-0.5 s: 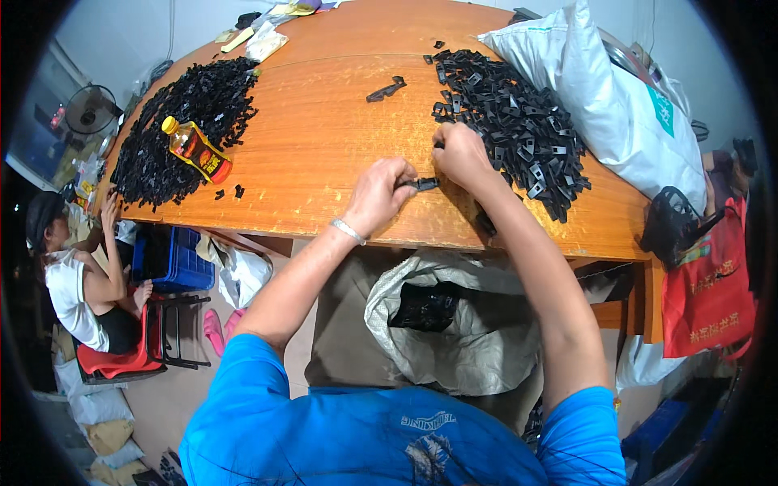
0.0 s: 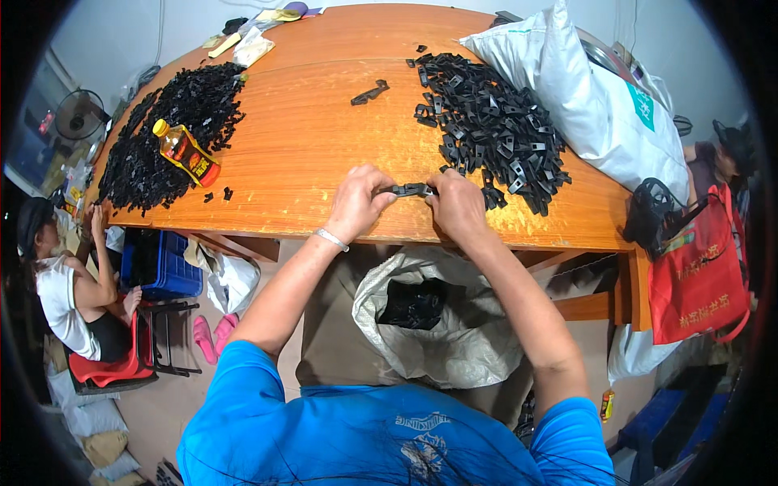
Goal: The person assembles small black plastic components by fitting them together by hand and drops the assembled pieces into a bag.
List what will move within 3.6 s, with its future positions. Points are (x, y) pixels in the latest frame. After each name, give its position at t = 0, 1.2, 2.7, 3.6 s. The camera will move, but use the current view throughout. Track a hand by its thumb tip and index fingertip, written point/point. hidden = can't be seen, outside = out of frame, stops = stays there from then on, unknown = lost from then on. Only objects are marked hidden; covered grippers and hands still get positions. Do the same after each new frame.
black plastic lever plate: (366, 96) (366, 96) (397, 184) (401, 198)
left hand: (391, 198)/(389, 188) (374, 132)/(371, 113) (388, 194)/(383, 183) (397, 212)/(393, 200)
right hand: (427, 197)/(432, 189) (430, 271)/(428, 258) (421, 187)/(425, 176) (411, 209)/(414, 196)

